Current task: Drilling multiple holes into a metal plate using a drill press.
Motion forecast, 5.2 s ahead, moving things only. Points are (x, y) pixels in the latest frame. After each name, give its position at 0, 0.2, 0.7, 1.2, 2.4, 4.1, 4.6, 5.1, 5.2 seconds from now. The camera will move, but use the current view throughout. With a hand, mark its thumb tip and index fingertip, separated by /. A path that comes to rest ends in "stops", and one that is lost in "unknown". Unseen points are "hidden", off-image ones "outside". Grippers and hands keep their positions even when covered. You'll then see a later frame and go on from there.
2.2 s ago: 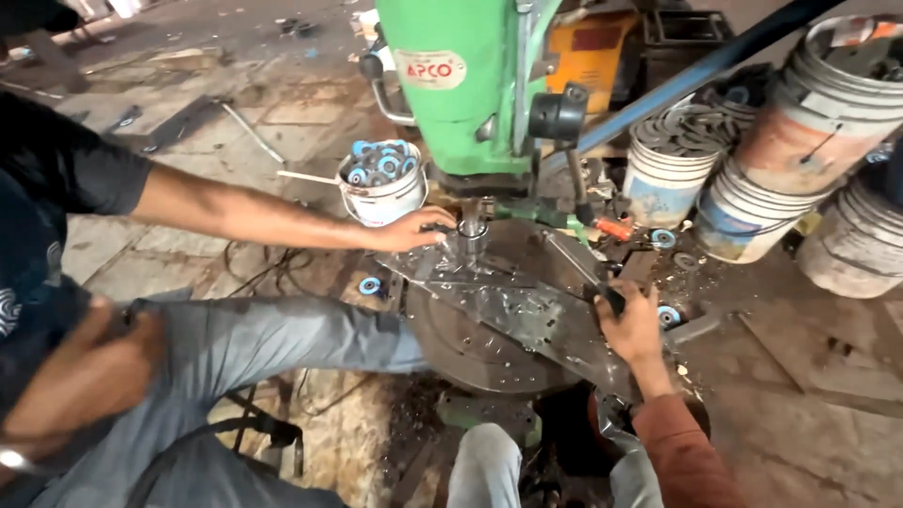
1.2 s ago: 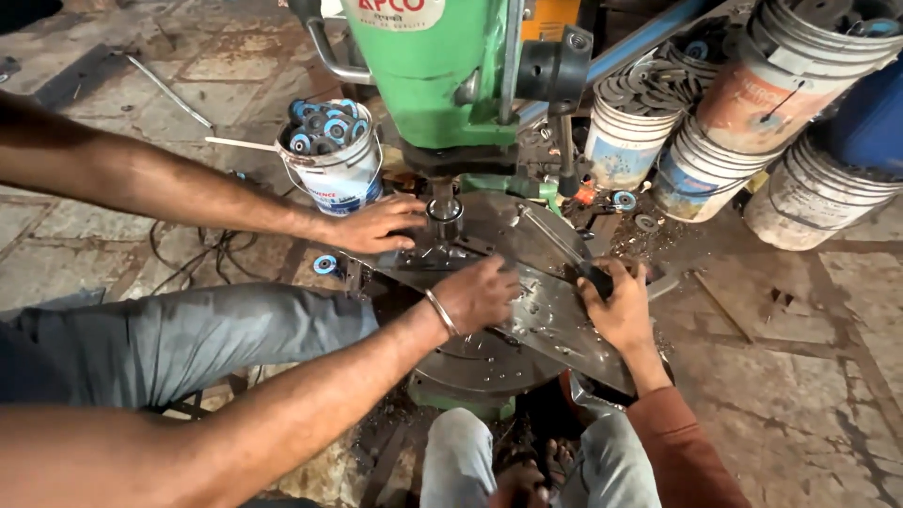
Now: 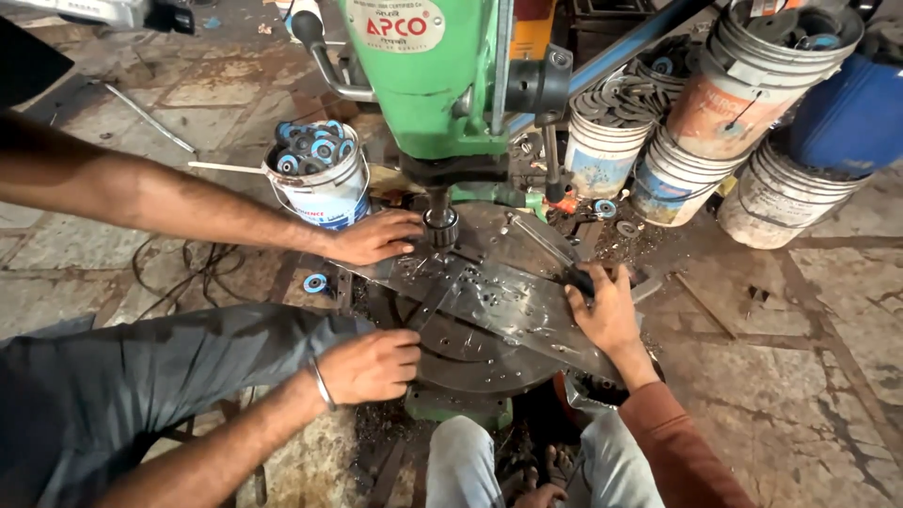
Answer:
drill press feed handle: (552, 157) (552, 157) (552, 157) (563, 154) (565, 151) hidden (596, 26) (564, 25) (564, 25)
left hand: (398, 386)/(395, 379) (405, 386)/(404, 379) (413, 382)/(418, 371) (413, 375)/(396, 374) (396, 172)/(396, 151) outside outside outside (457, 101)/(370, 41)
right hand: (570, 290)/(580, 266) (566, 288)/(576, 263) (560, 231)/(570, 225) (582, 155)/(559, 184) (580, 159)/(563, 168) unknown

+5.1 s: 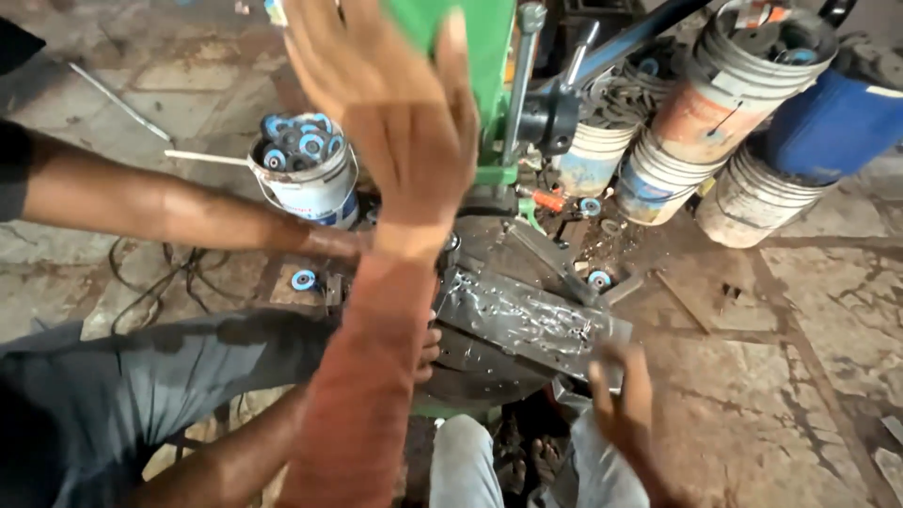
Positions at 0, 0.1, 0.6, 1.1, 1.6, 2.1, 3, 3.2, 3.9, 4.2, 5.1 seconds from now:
left hand: (455, 20)/outside (471, 137)/(378, 73) (423, 392)/(435, 369) (423, 382)/(437, 360) (433, 388)/(448, 365) (448, 395)/(455, 365) (450, 379)/(460, 356) (450, 381)/(462, 359) (457, 383)/(466, 363) (462, 381)/(468, 359) (466, 380)/(473, 360)
right hand: (597, 368)/(607, 346) (600, 450)/(608, 432) (599, 482)/(590, 467) (591, 492)/(592, 475) (608, 477)/(603, 450) (608, 463)/(606, 451) (613, 461)/(614, 449) (603, 469)/(600, 453) (586, 473)/(583, 460) (587, 473)/(582, 459) (575, 461)/(572, 446)

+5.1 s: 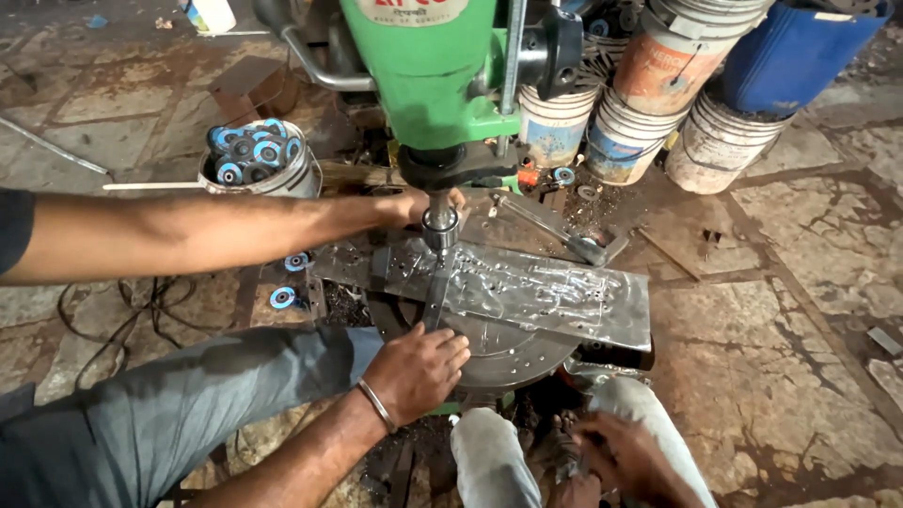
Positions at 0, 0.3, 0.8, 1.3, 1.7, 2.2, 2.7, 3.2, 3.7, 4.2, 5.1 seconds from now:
small metal piece with hole: hidden hidden hidden (464, 206) (475, 228) (466, 239) (464, 241) (471, 234) (472, 231) (466, 230) (463, 229)
left hand: (460, 375)/(465, 353) (456, 377)/(462, 353) (446, 376)/(460, 349) (449, 376)/(460, 347) (452, 372)/(462, 352) (449, 374)/(461, 352) (454, 376)/(462, 351) (454, 377)/(459, 352) (449, 379)/(457, 352) (416, 240)/(438, 217) (415, 238)/(434, 222)
right hand: (580, 443)/(576, 429) (553, 307)/(556, 303) (454, 213)/(456, 207) (461, 214)/(460, 205) (466, 212)/(460, 212) (461, 224)/(458, 221) (467, 254)/(461, 242) (469, 252)/(458, 240) (464, 251)/(458, 240) (458, 249)/(455, 238) (456, 245)/(446, 234)

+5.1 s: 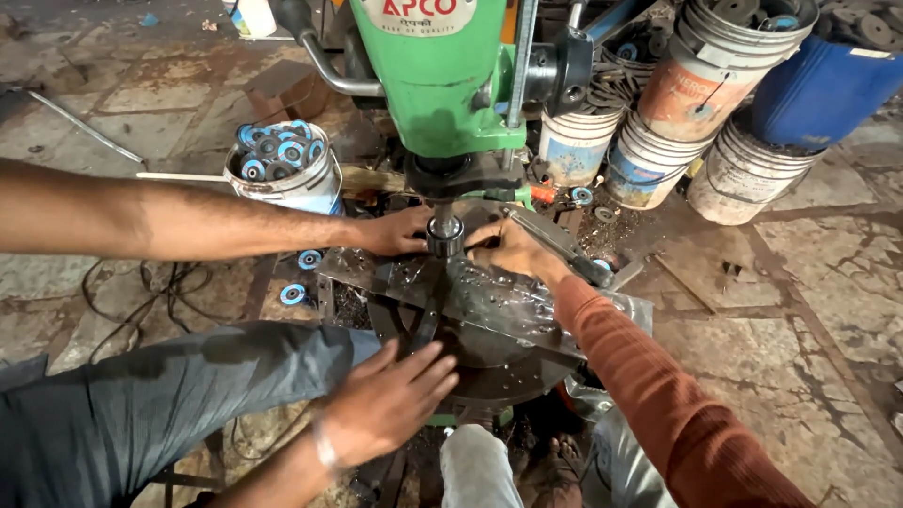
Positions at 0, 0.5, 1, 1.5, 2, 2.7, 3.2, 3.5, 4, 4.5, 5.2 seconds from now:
drill press feed handle: (576, 16) (576, 16) (576, 16) (576, 16) (576, 16) (576, 16) (576, 16) (576, 16) (576, 16) (597, 88) (614, 149)
left hand: (432, 250)/(452, 236) (429, 253)/(449, 236) (431, 252)/(451, 236) (432, 252)/(449, 239) (431, 250)/(452, 236) (427, 252)/(446, 238) (425, 249)/(444, 234) (403, 376)/(412, 373) (458, 372)/(415, 336) (470, 382)/(472, 368) (450, 366)/(451, 355)
right hand: (472, 260)/(464, 248) (475, 253)/(463, 247) (477, 254)/(462, 249) (473, 258)/(462, 248) (470, 260)/(465, 252) (471, 260)/(465, 252) (470, 261)/(465, 251) (473, 254)/(469, 239) (578, 135)/(615, 91) unknown

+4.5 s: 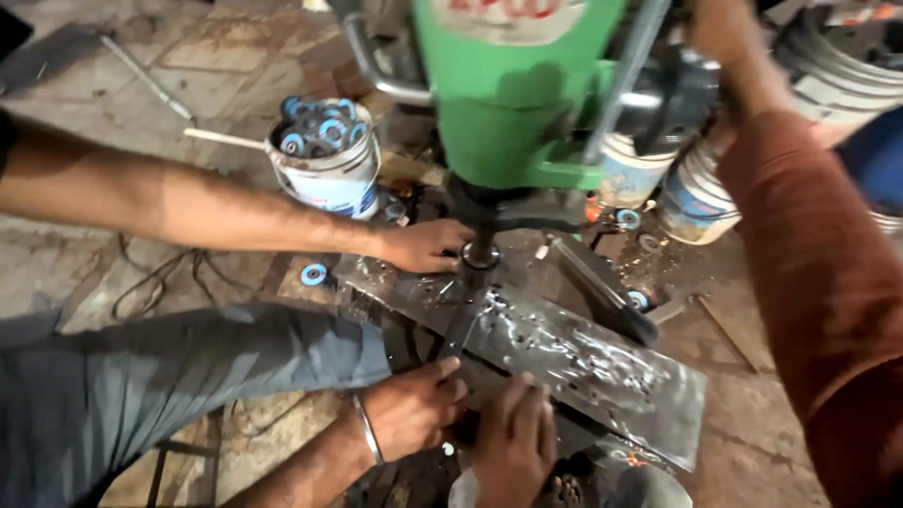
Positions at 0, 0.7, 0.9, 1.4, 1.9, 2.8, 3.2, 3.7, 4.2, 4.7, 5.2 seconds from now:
dark flat metal strip: (461, 325) (461, 325) (461, 325) (461, 325) (443, 321) (471, 324) (467, 320) (471, 312) (470, 308) stops
drill press feed handle: (642, 114) (659, 185) (660, 184) (608, 170) hidden hidden hidden hidden hidden hidden hidden
left hand: (450, 434)/(456, 416) (434, 408)/(437, 395) (442, 415)/(443, 404) (478, 405)/(482, 378) (430, 344)/(429, 335) (424, 352)/(427, 324) (410, 348)/(406, 319) (415, 337)/(413, 309) (406, 326)/(406, 305) stops

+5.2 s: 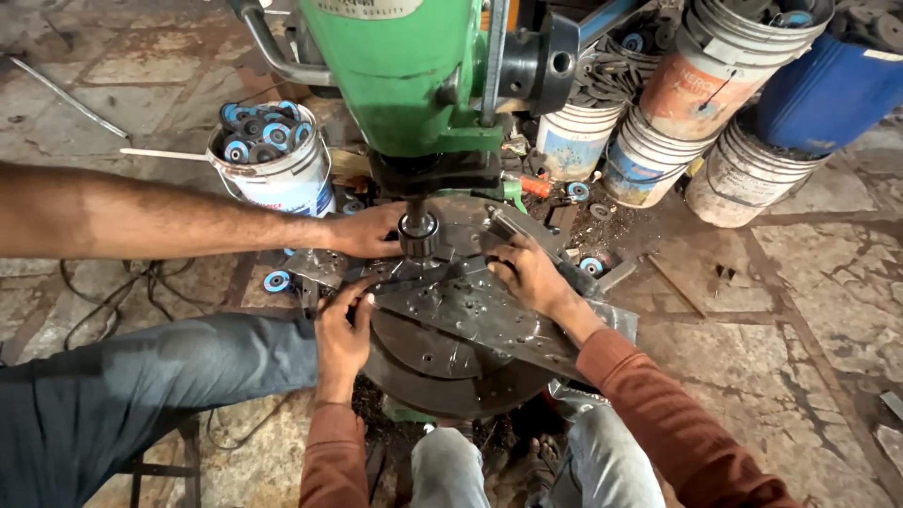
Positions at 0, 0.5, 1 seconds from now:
right hand: (493, 267)/(490, 251) (493, 264)/(490, 249) (522, 243)/(511, 238)

